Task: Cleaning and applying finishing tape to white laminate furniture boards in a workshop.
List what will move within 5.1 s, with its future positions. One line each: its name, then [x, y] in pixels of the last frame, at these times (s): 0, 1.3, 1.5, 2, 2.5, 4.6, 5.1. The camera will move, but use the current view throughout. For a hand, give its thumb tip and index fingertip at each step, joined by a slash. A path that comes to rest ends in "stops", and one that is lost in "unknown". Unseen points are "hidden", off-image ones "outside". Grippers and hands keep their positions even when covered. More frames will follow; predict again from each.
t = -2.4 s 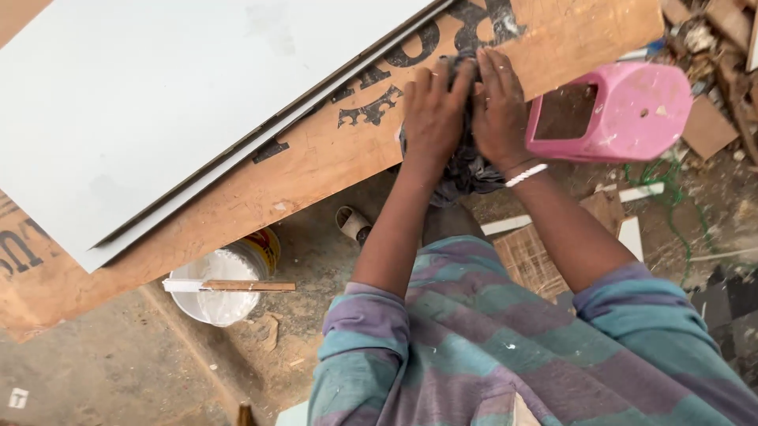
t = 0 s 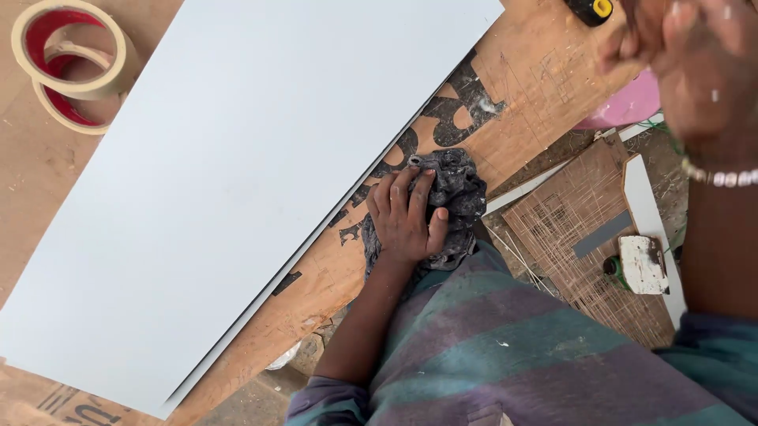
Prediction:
dark grey rag: [441, 207] [395, 214] [395, 214] [395, 214] [395, 214] [422, 219] [413, 231]
left hand: [440, 203]/[429, 170] [518, 224]/[503, 162] [514, 218]/[494, 159] [498, 217]/[488, 180] [496, 225]/[486, 204] [433, 247]/[404, 211] [457, 186]/[415, 156]
right hand: [741, 28]/outside [490, 216]/[504, 181] [482, 224]/[495, 186] [505, 204]/[513, 168] [508, 202]/[515, 166] unknown

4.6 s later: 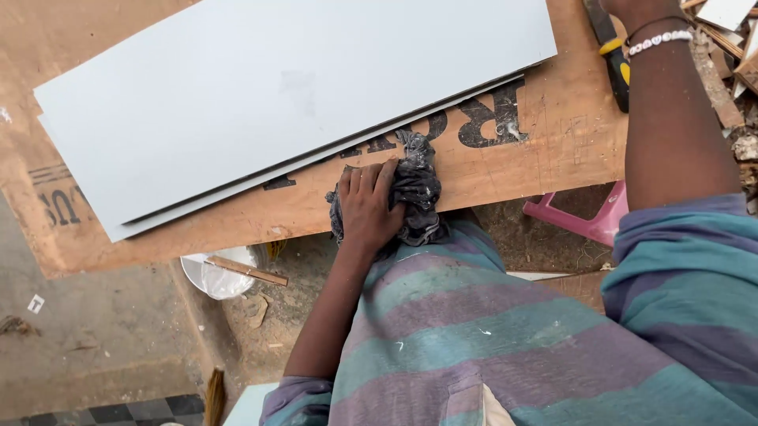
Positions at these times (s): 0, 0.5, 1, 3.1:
stack of white laminate boards: [302, 95] [302, 95] [302, 95] [186, 198]
left hand: [400, 205]/[393, 158] [442, 151]/[422, 108] [455, 102]/[442, 68] [144, 226]/[132, 221]

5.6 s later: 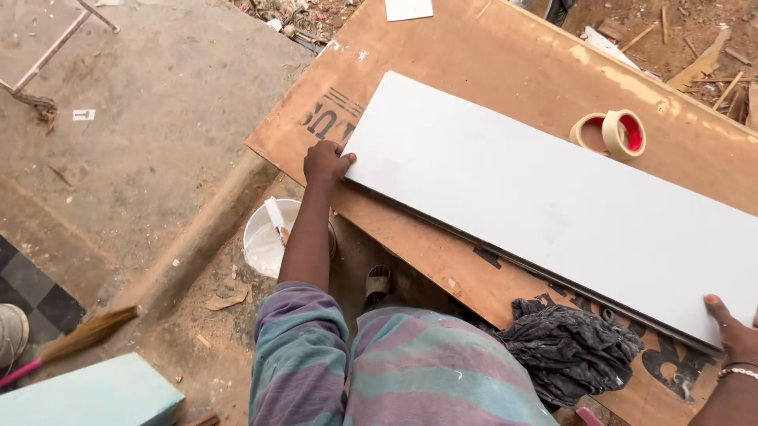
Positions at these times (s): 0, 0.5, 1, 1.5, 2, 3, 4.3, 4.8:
dark grey rag: [568, 350] [568, 350] [605, 280] [442, 168] [626, 271] [579, 236] [635, 257] [676, 281]
left hand: [356, 160]/[343, 161] [454, 236]/[450, 208] [503, 274]/[501, 261] [410, 131]/[414, 98] [642, 235]/[642, 198] [420, 242]/[423, 237] [420, 167]/[417, 168] [404, 181]/[406, 164]

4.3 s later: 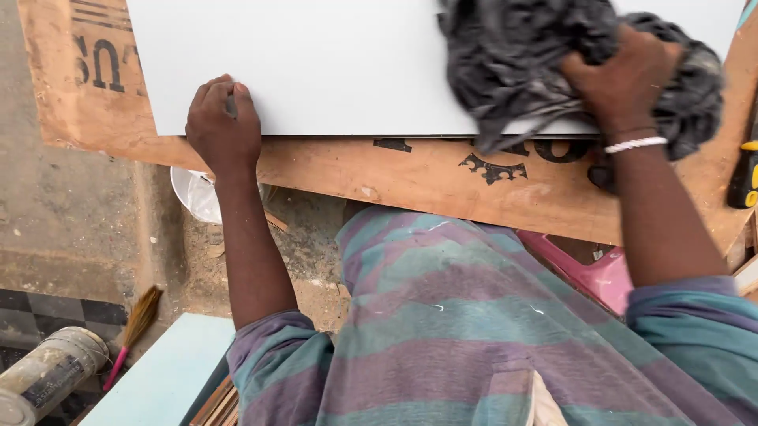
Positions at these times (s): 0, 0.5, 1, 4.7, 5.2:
dark grey rag: [557, 65] [608, 72] [663, 80] outside outside
stack of white laminate boards: [391, 59] [391, 59] [391, 59] [426, 82] [424, 106]
left hand: [235, 86]/[235, 86] [239, 107]/[224, 82] [198, 94]/[147, 75] [183, 80]/[167, 103] [169, 93]/[147, 122]

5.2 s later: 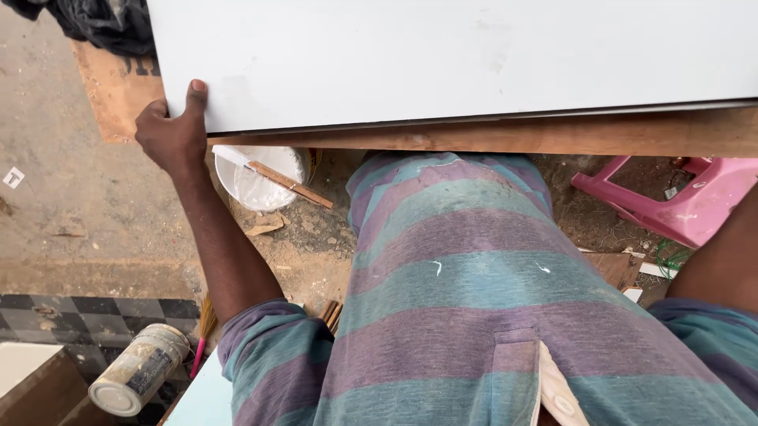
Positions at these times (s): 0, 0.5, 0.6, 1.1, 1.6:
stack of white laminate boards: [462, 53] [468, 75] [469, 84] [436, 73] [436, 73]
left hand: [203, 82]/[187, 116] [216, 125]/[194, 133] [214, 126]/[189, 133] [326, 232]/[306, 227] [315, 228]/[294, 214]

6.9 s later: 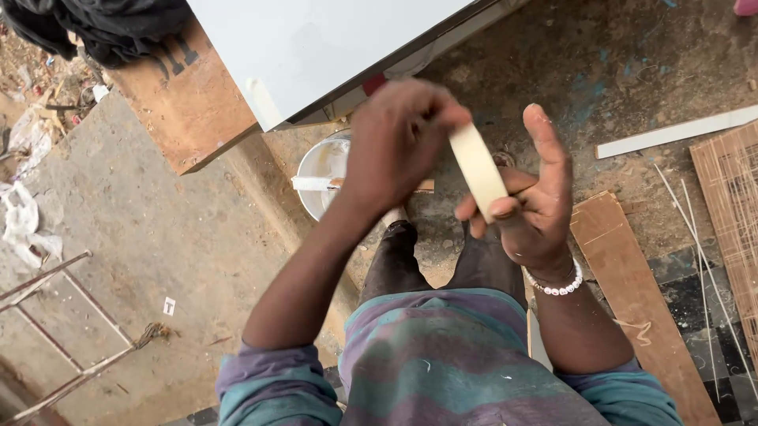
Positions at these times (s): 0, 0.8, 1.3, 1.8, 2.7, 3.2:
masking tape roll with red core: [477, 172] [412, 82] [428, 119] [443, 153] [360, 146] [351, 100]
right hand: [477, 202]/[529, 109] [420, 49]/[417, 43] [415, 52]/[416, 47] [439, 164]/[445, 133] [370, 129]/[382, 107] [361, 85]/[356, 66]

